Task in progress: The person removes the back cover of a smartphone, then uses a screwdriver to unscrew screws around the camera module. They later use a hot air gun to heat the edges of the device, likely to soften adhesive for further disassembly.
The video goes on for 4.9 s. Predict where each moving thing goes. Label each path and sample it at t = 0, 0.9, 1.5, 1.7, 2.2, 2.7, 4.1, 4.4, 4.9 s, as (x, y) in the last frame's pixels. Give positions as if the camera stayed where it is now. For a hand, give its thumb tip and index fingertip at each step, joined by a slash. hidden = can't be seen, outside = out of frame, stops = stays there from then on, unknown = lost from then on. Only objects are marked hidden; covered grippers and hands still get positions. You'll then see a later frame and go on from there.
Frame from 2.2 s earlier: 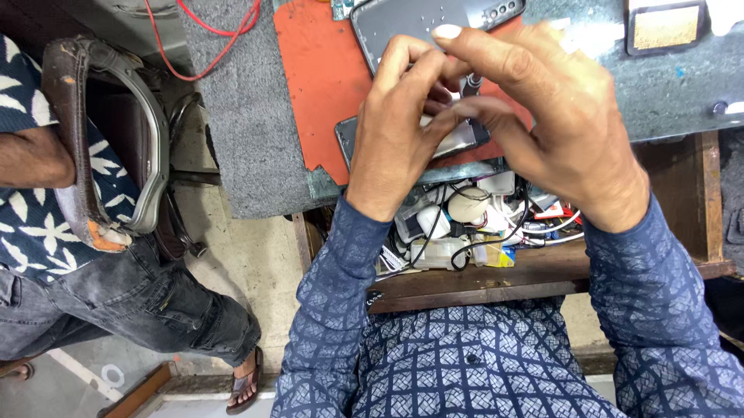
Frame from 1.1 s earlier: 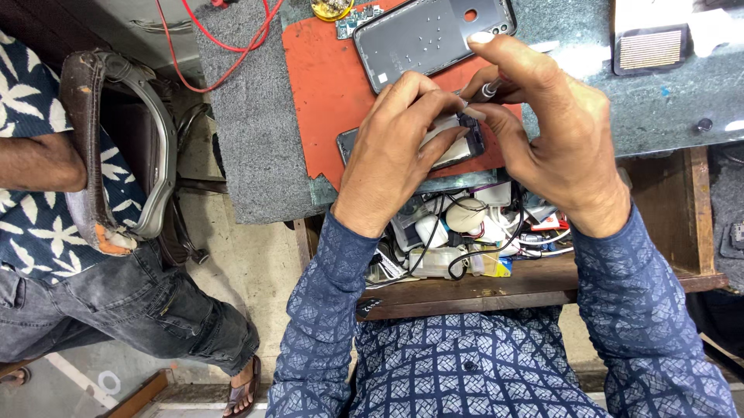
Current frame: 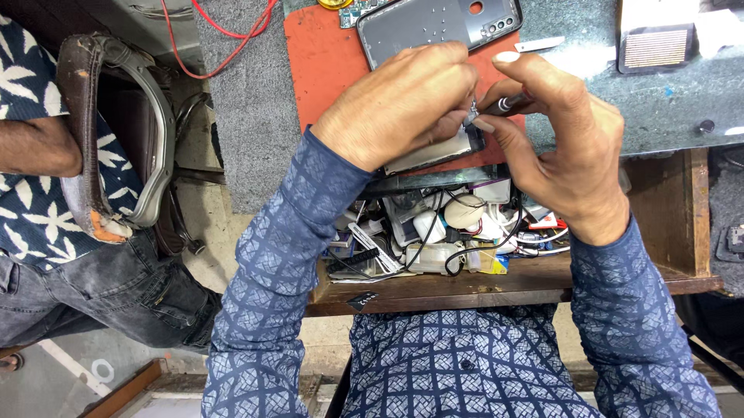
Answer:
silver precision screwdriver with red cap: (507, 104) (506, 111) (474, 110) (504, 89) (517, 95) (504, 102) (527, 119) (503, 133) (497, 140)
left hand: (463, 119)/(460, 95) (424, 66)/(430, 40) (482, 133)/(478, 93) (489, 127)/(470, 89) (468, 149)/(471, 106) (470, 147)/(466, 108) (449, 118)/(457, 105) (455, 121)/(463, 100) (433, 82)/(427, 70)
right hand: (482, 113)/(512, 68) (520, 106)/(489, 72) (480, 117)/(474, 75) (486, 116)/(467, 82) (494, 110)/(509, 59) (485, 113)/(508, 57) (513, 119)/(554, 73) (495, 141)/(514, 91) (482, 144)/(490, 98)

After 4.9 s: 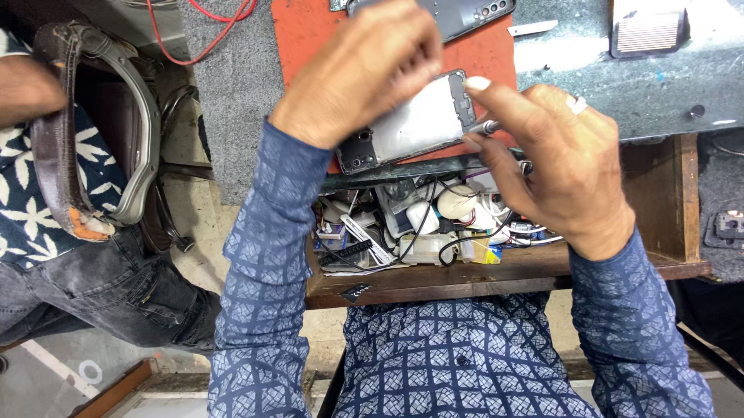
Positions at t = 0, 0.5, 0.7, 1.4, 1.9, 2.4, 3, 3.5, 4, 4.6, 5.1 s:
silver precision screwdriver with red cap: (491, 128) (486, 126) (484, 126) (477, 124) (496, 112) (490, 119) (484, 126) (524, 111) (529, 50) (499, 41) (476, 47)
left hand: (425, 70)/(419, 58) (400, 20)/(394, 8) (404, 33)/(405, 18) (471, 146)/(462, 104) (484, 142)/(474, 105) (482, 146)/(472, 105) (485, 148)/(480, 104) (471, 151)/(468, 118) (399, 35)/(394, 25) (437, 83)/(436, 60) (443, 94)/(455, 59)
right hand: (475, 133)/(483, 84) (451, 154)/(449, 117) (460, 141)/(450, 118) (469, 134)/(462, 85) (496, 122)/(462, 93) (488, 132)/(478, 111) (503, 125)/(471, 89) (511, 116)/(553, 61) (527, 65)/(567, 17) (503, 58)/(523, 13) (467, 61)/(478, 18)

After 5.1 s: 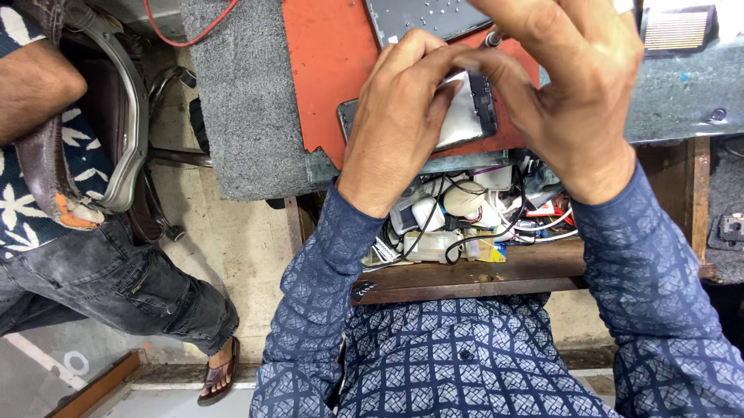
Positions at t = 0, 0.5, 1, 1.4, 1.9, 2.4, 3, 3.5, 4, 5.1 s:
silver precision screwdriver with red cap: (493, 38) (490, 28) (483, 34) (487, 34) (500, 22) (524, 18) (510, 25) (513, 26) (502, 44) (508, 20)
left hand: (452, 86)/(466, 50) (488, 62)/(463, 20) (481, 60)/(457, 50) (473, 56)/(473, 37) (443, 69)/(455, 37) (464, 67)/(453, 56) (462, 66)/(456, 38) (450, 42)/(443, 21) unknown
right hand: (481, 53)/(498, 7) (492, 65)/(499, 21) (501, 56)/(496, 19) (506, 53)/(504, 13) (502, 48)/(520, 19) (529, 43)/(552, 12) (497, 50)/(526, 7) (516, 57)/(533, 15) (529, 49)/(522, 20) (504, 42)/(520, 14)

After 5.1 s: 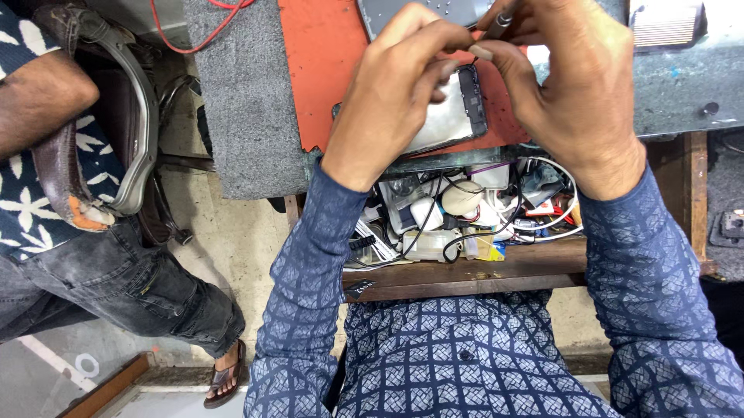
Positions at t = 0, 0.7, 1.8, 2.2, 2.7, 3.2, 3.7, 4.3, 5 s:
silver precision screwdriver with red cap: (501, 22) (535, 28) (510, 48) (507, 50) (503, 53) (499, 56) (554, 32) (576, 102) (615, 46)
left hand: (454, 55)/(467, 39) (469, 77)/(460, 57) (437, 78)/(462, 50) (439, 83)/(473, 42) (440, 86)/(469, 42) (446, 74)/(465, 49) (470, 87)/(458, 69) (454, 68)/(452, 50) (381, 6)/outside
right hand: (498, 44)/(513, 16) (529, 59)/outside (508, 61)/(520, 18) (524, 64)/(483, 30) (511, 67)/(469, 40) (509, 70)/(512, 16) (551, 64)/(592, 4) (560, 116)/(639, 62) (612, 75)/(634, 59)

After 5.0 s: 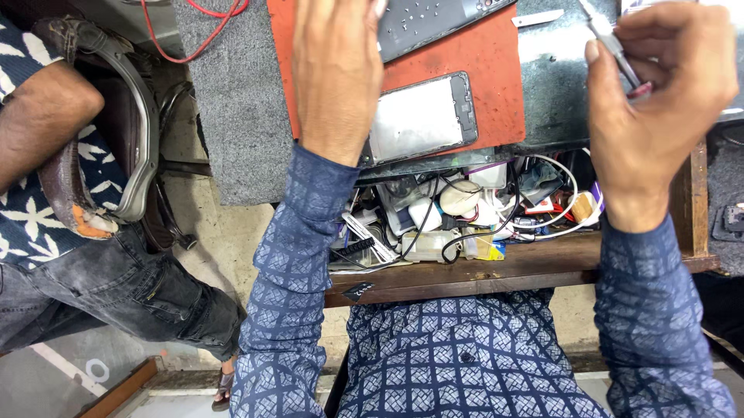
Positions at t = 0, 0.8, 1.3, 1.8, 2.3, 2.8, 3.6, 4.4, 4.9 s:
silver precision screwdriver with red cap: (609, 42) outside (531, 2) stops
red handheld tool with thin metal rod: hidden hidden (348, 111) (537, 205) (507, 226) (656, 172) (536, 212) (599, 189) (601, 125)
thin red charging cable: (178, 60) (178, 60) (219, 132) (227, 140) (281, 127) (261, 130) (223, 111) stops
opened smartphone with silver panel: (409, 121) (409, 121) (409, 121) (409, 121) (409, 121) (409, 121) (425, 125) stops
right hand: (609, 70)/(630, 54) (601, 36)/outside (450, 199)/(428, 110) (561, 190)/(547, 134) (542, 194)/(514, 165) (739, 154)/(684, 106) (523, 200)/(541, 176) (557, 182)/(617, 150) (573, 130)/(613, 135)

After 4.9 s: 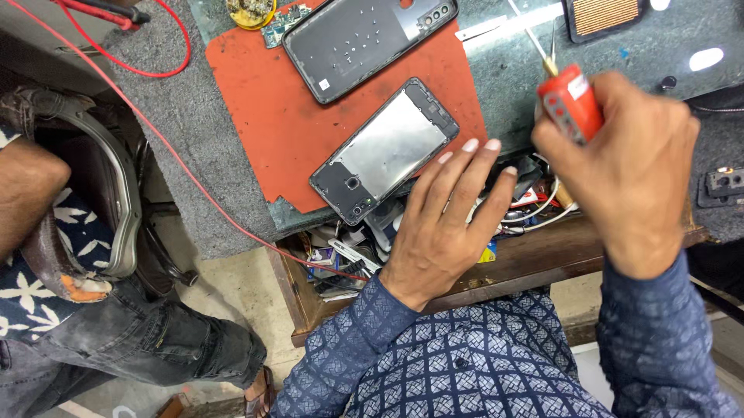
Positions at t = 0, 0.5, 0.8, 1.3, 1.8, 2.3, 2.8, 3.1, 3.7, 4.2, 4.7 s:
red handheld tool with thin metal rod: (571, 107) (593, 38) (564, 126) (550, 166) (531, 214) (534, 228) (535, 230) (535, 230) (526, 220) (516, 210) (512, 200)
left hand: (491, 202)/(509, 169) (446, 181)/(452, 151) (464, 180)/(450, 134) (474, 185)/(461, 129) (446, 179)/(491, 138) (439, 185)/(493, 145) (443, 183)/(494, 147) (439, 184)/(493, 149) (431, 186)/(492, 148) (451, 185)/(490, 147) (452, 183)/(486, 142)
right hand: (544, 116)/(585, 115) (555, 45)/(573, 29) (548, 112)/(542, 84) (538, 157)/(535, 137) (512, 206)/(529, 183) (513, 221)/(534, 195) (515, 225)/(538, 199) (514, 225)/(536, 201) (504, 213)/(526, 192) (494, 204)/(518, 178) (488, 194)/(512, 168)

